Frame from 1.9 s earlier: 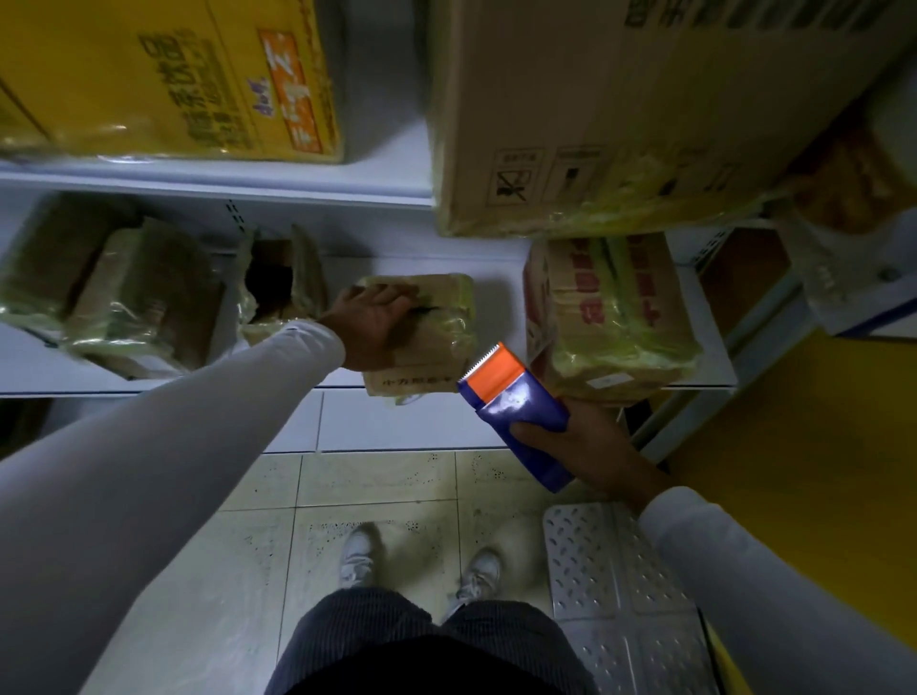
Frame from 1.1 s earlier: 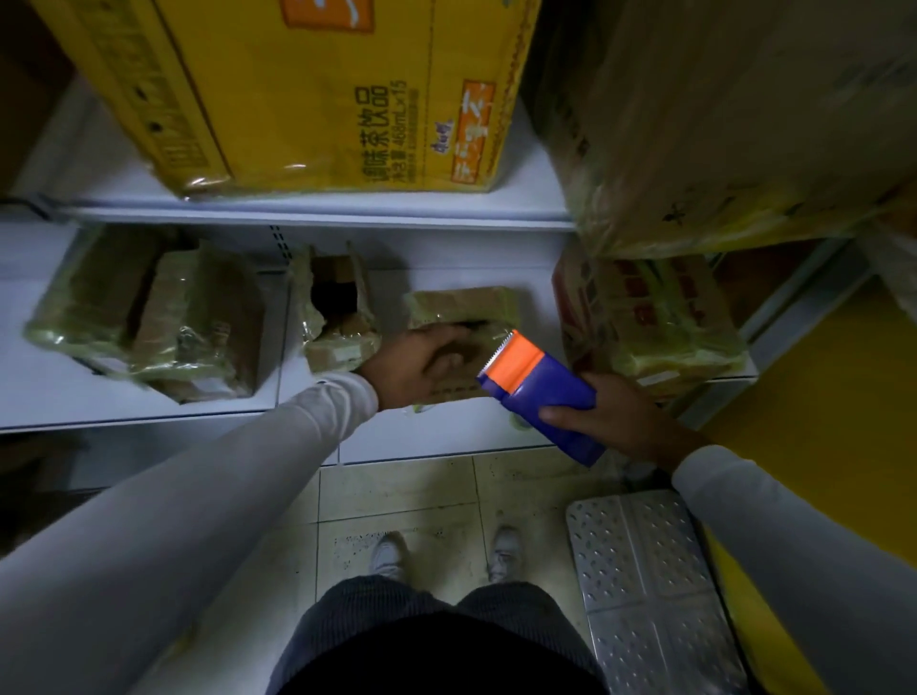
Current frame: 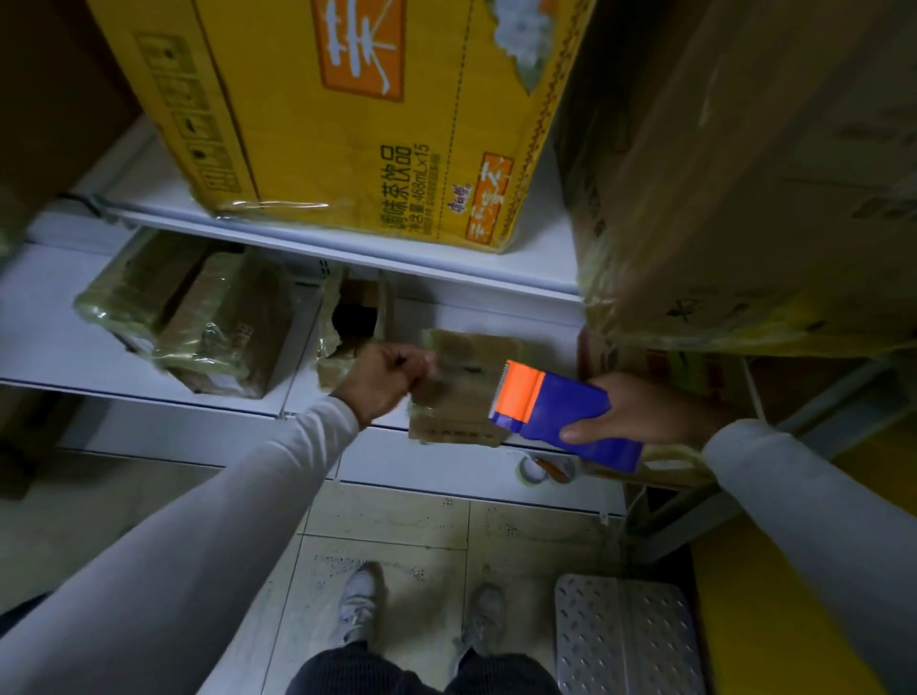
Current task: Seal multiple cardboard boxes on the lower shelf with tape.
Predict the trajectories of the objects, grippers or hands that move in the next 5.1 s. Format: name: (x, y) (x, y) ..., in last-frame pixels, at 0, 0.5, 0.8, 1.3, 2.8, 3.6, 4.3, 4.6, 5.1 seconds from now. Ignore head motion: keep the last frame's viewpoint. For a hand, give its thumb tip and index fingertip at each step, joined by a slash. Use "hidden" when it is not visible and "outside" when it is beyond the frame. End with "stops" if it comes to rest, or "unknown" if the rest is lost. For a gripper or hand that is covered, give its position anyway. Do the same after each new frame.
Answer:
blue and orange tape dispenser: (562, 413) (569, 379) (563, 387) (556, 408) (549, 500) (541, 499) (513, 453) (511, 455) (558, 435)
small taped cardboard box: (466, 387) (466, 387) (466, 387) (471, 387) (472, 392) (482, 370) (476, 364) stops
left hand: (428, 360)/(437, 374) (397, 351)/(397, 370) (410, 375)/(411, 383) (439, 362)/(436, 363) (494, 401)/(516, 369) (474, 421)/(511, 370) (459, 412)/(475, 399) (455, 412)/(466, 418) (405, 373)/(414, 375)
right hand: (561, 436)/(566, 423) (560, 392)/(562, 380) (554, 398)/(555, 398) (543, 419)/(551, 421) (528, 495)/(560, 509) (528, 510)/(557, 521) (509, 477)/(526, 462) (505, 478)/(519, 457) (547, 450)/(566, 437)

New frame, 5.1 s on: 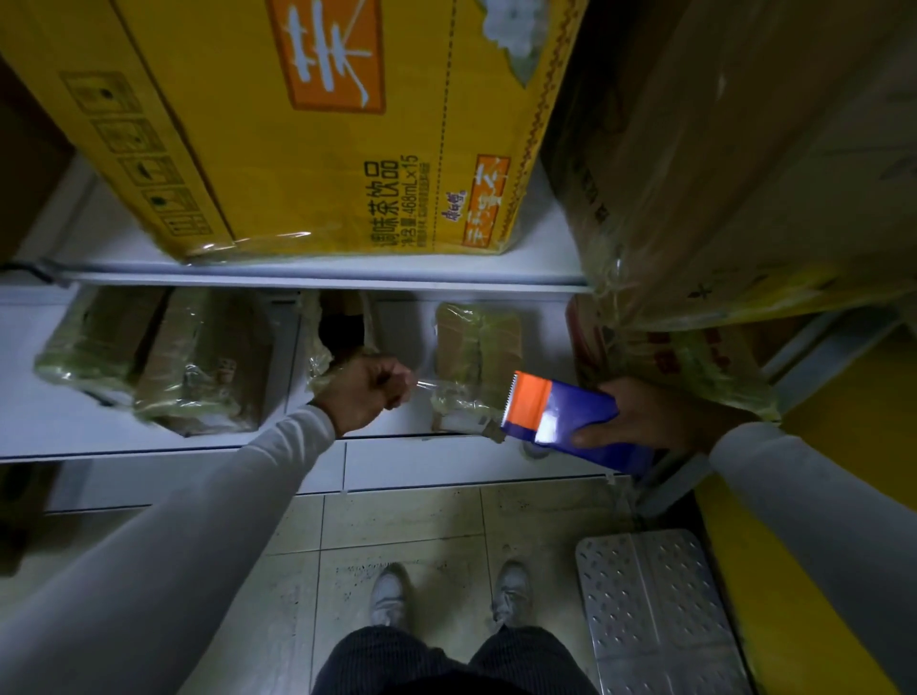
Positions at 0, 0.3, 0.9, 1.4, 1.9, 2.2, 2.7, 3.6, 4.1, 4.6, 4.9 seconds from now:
blue and orange tape dispenser: (573, 421) (573, 418) (560, 417) (543, 425) (592, 451) (573, 454) (567, 495) (585, 488) (589, 485) (549, 461) (527, 459)
left hand: (406, 382)/(416, 384) (405, 391)/(411, 390) (452, 397)/(443, 377) (480, 384)/(481, 350) (473, 384)/(490, 358) (483, 400)/(499, 362) (484, 404)/(499, 355) (498, 383)/(462, 347) (465, 397)/(487, 356) (483, 415)/(492, 398) (459, 425)/(471, 434)
right hand: (565, 438)/(581, 422) (563, 435)/(580, 425) (547, 430)/(549, 414) (532, 442)/(549, 436) (578, 466)/(593, 461) (543, 452)/(565, 440) (550, 493)/(581, 512) (570, 495)/(603, 505) (576, 498)/(583, 489) (547, 487)/(557, 467) (527, 485)/(533, 462)

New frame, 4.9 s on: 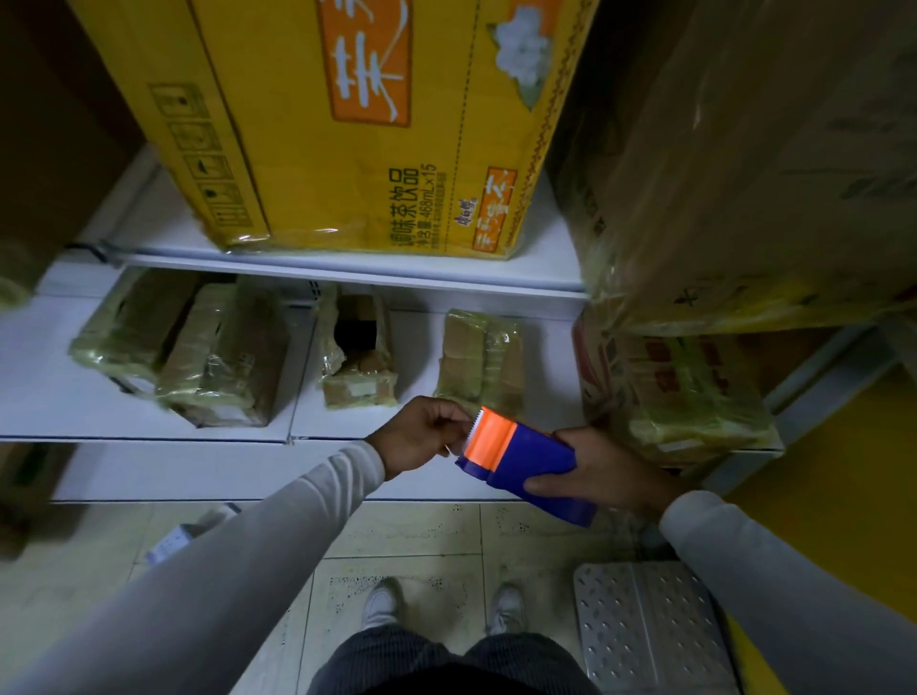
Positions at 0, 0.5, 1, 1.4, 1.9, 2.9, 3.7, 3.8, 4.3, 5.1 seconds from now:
blue and orange tape dispenser: (524, 463) (560, 422) (556, 418) (552, 421) (538, 425) (563, 496) (581, 473) (578, 472) (568, 487) (468, 519)
small taped cardboard box: (481, 367) (481, 367) (481, 367) (481, 367) (478, 361) (475, 369) (482, 373) (477, 375) (504, 353) (504, 353)
left hand: (461, 427)/(472, 436) (407, 387)/(418, 390) (428, 388)/(424, 390) (444, 400)/(445, 378) (466, 406)/(479, 366) (504, 412)/(507, 373) (491, 410)/(488, 359) (476, 409)/(477, 362) (451, 373)/(435, 330) (371, 370)/(354, 345)
right hand: (523, 487)/(531, 467) (554, 437)/(568, 426) (546, 431)/(554, 417) (540, 434)/(551, 425) (529, 440)/(543, 433) (539, 493)/(564, 485) (564, 476)/(579, 480) (561, 477)/(574, 478) (547, 490)/(566, 498) (451, 526)/(480, 551)

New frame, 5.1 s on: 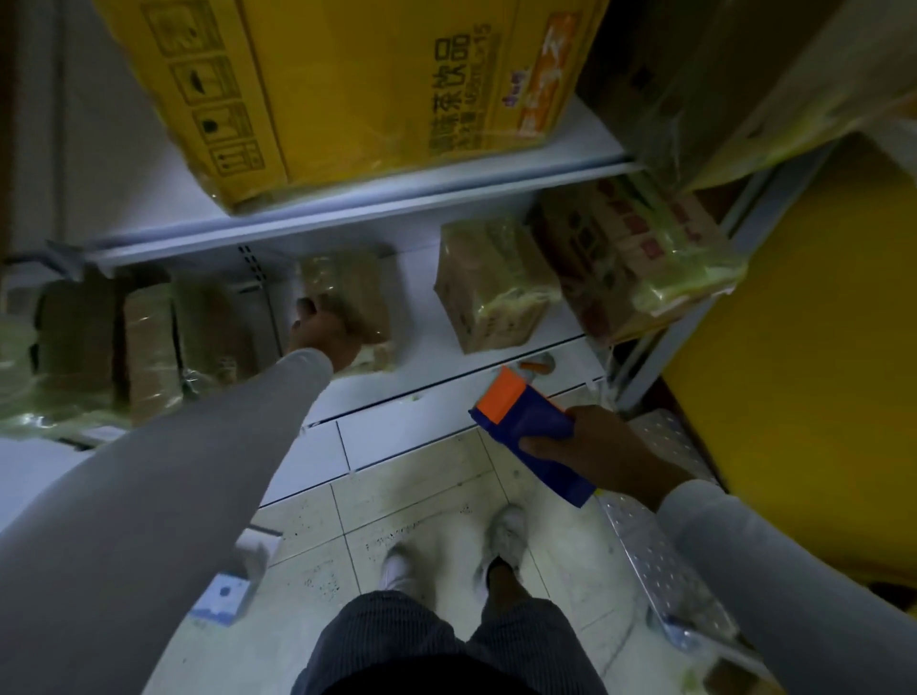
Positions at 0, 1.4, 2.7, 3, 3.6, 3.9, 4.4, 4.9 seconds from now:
blue and orange tape dispenser: (532, 433) (455, 381) (441, 313) (443, 316) (445, 326) (436, 354) (437, 371) (472, 392)
small narrow cardboard box: (347, 311) (359, 353) (359, 353) (359, 353) (359, 353) (356, 357) stops
left hand: (366, 330)/(333, 310) (369, 359)/(375, 341) (277, 363)/(286, 368) (284, 367)/(296, 377) (319, 348)/(320, 364) (311, 356)/(307, 353) (343, 352)/(349, 322) (367, 353)/(361, 317)
right hand: (520, 444)/(552, 455) (455, 402)/(467, 386) (435, 327)/(444, 319) (435, 331)/(447, 324) (436, 335)/(444, 335) (423, 365)/(431, 364) (433, 383)/(449, 385) (452, 400)/(481, 397)

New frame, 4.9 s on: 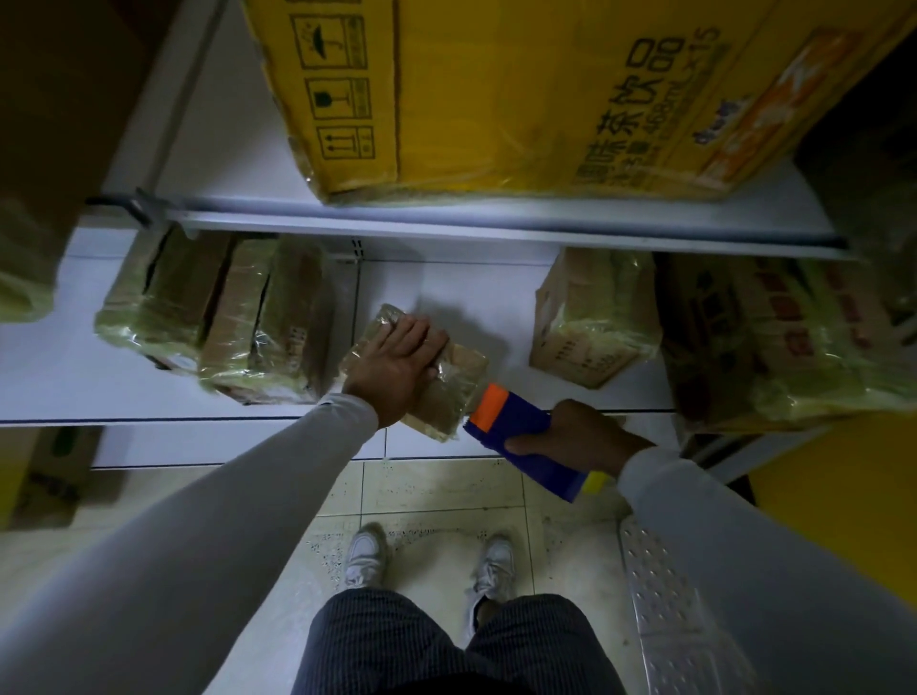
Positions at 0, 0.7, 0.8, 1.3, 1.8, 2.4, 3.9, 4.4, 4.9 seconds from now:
blue and orange tape dispenser: (529, 440) (553, 463) (555, 462) (537, 459) (483, 461) (536, 409) (503, 406) (562, 417) (542, 437)
small narrow cardboard box: (417, 373) (426, 347) (437, 345) (423, 350) (415, 353) (415, 353) (423, 338) (430, 343) (432, 341)
left hand: (433, 363)/(438, 324) (465, 398)/(482, 347) (453, 395)/(483, 353) (440, 403)/(452, 353) (415, 415)/(438, 423) (349, 392)/(363, 391) (407, 401)/(406, 344) (431, 374)/(440, 338) (421, 379)/(432, 346)
right hand: (505, 442)/(537, 449) (536, 468)/(569, 474) (540, 468)/(568, 475) (526, 476)/(554, 472) (485, 495)/(495, 459) (527, 429)/(546, 406) (488, 420)/(511, 416) (549, 434)/(557, 414) (514, 444)/(536, 429)

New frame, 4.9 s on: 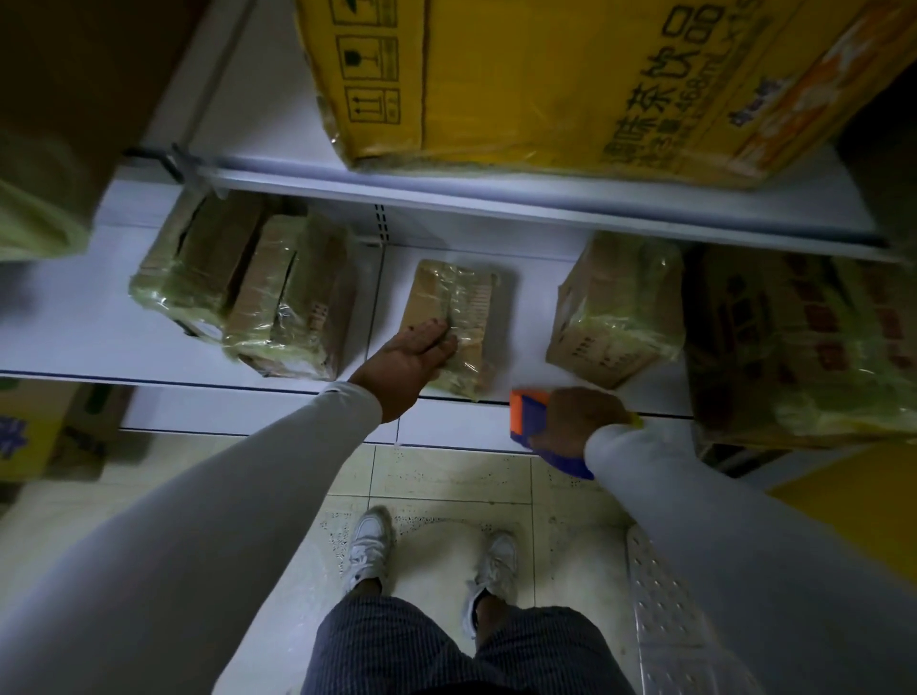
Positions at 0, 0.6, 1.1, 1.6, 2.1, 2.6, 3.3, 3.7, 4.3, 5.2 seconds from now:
blue and orange tape dispenser: (552, 431) (563, 443) (565, 448) (579, 446) (575, 446) (547, 435) (491, 442) (481, 427) (564, 407) (543, 406)
small narrow cardboard box: (449, 327) (449, 332) (443, 334) (427, 345) (438, 344) stops
left hand: (436, 364)/(449, 333) (470, 393)/(472, 326) (480, 384)/(462, 322) (444, 357)/(419, 328) (423, 383)/(459, 338) (438, 377)/(454, 341) (413, 415)/(427, 421) (398, 405)/(407, 416) (370, 385)/(375, 393) (407, 391)/(396, 368)
right hand: (523, 436)/(547, 423) (546, 448)/(575, 455) (549, 450)/(582, 467) (562, 449)/(590, 467) (561, 456)/(585, 466) (534, 453)/(560, 446) (485, 468)/(496, 441) (473, 451)/(484, 428) (556, 425)/(562, 398) (533, 417)/(548, 401)

